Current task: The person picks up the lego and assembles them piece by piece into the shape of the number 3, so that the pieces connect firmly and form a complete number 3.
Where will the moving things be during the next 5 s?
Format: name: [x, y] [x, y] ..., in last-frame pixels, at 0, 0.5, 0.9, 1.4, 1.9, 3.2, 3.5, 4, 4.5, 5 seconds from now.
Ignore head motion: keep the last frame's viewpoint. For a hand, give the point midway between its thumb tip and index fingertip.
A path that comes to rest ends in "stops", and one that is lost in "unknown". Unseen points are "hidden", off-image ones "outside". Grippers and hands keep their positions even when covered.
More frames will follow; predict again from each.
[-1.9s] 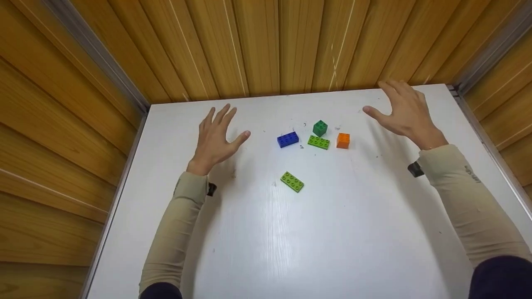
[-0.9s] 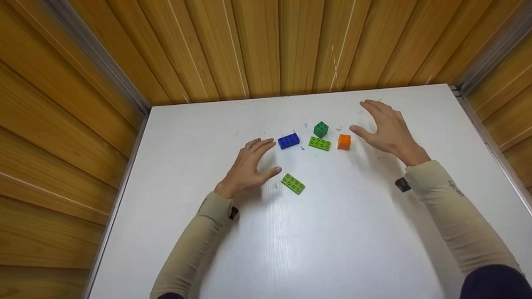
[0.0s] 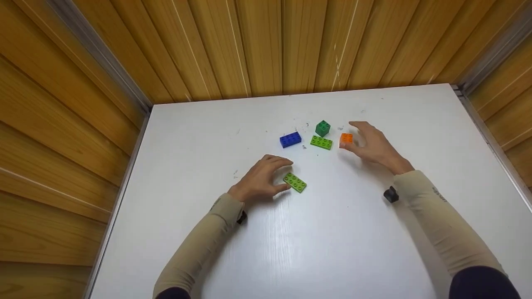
lime green flat lego plate: [295, 182] [295, 182] [295, 182] [296, 182] [295, 176] [295, 169] stops
orange square lego brick: [346, 140] [346, 140] [346, 140] [346, 139] [342, 136] [326, 140] [322, 144] [316, 146] [312, 151] [308, 154]
right hand: [349, 136] [349, 143] [351, 142] [350, 141] [347, 138] [330, 143] [325, 146] [320, 149] [315, 152] [312, 156]

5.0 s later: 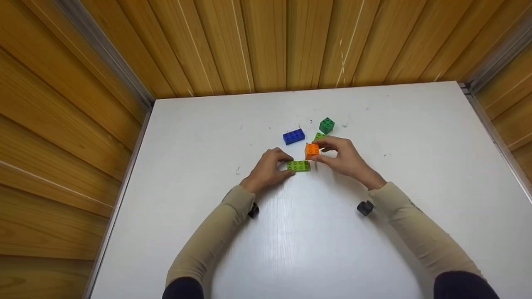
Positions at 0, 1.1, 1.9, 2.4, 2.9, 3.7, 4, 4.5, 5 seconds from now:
orange square lego brick: [312, 151] [304, 158] stops
right hand: [316, 154] [309, 161] [308, 163] stops

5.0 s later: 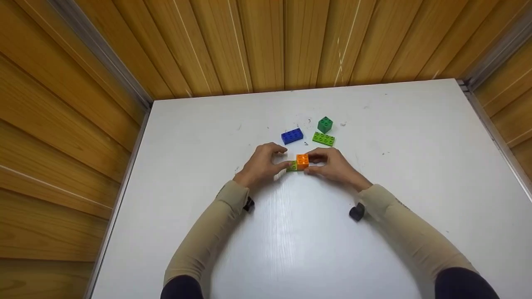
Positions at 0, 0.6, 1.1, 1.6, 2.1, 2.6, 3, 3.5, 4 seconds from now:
left hand: [294, 160] [292, 147] [293, 139] [296, 138] [299, 137] [299, 139] [298, 138] [295, 133] [299, 140]

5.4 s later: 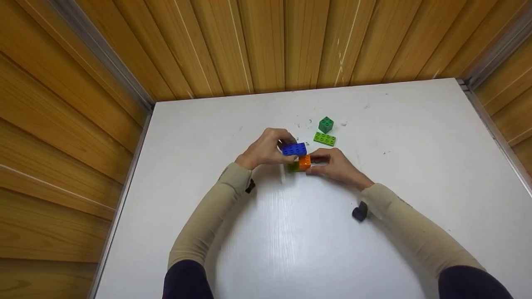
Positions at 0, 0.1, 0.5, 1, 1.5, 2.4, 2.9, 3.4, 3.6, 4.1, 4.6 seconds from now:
left hand: [301, 155] [302, 156] [304, 158] [306, 160] stops

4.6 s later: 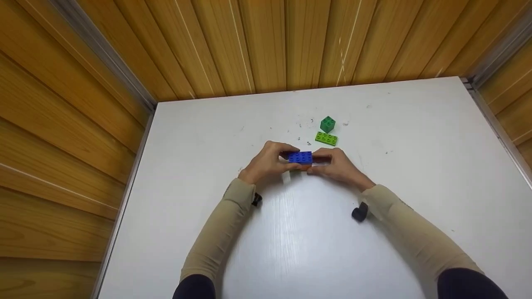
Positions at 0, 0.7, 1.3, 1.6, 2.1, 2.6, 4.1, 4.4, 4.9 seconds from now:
right hand: [310, 167] [311, 167] [322, 155] [325, 149] [333, 139] [335, 130] [334, 124] [335, 123] [336, 120]

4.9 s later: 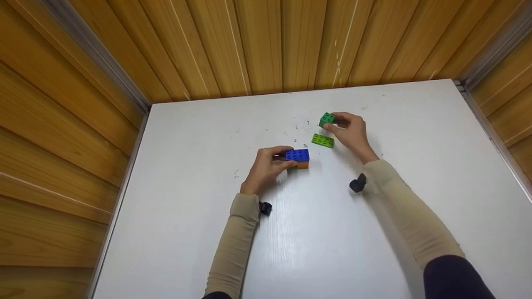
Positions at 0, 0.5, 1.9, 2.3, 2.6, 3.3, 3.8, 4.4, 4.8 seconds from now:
dark green square lego brick: [327, 120] [326, 118] [318, 124] [316, 126] [313, 129] [310, 135] [307, 137] [305, 142] [304, 145]
right hand: [332, 121] [332, 120] [324, 125] [321, 128] [318, 130] [313, 136] [312, 139] [309, 144] [308, 147]

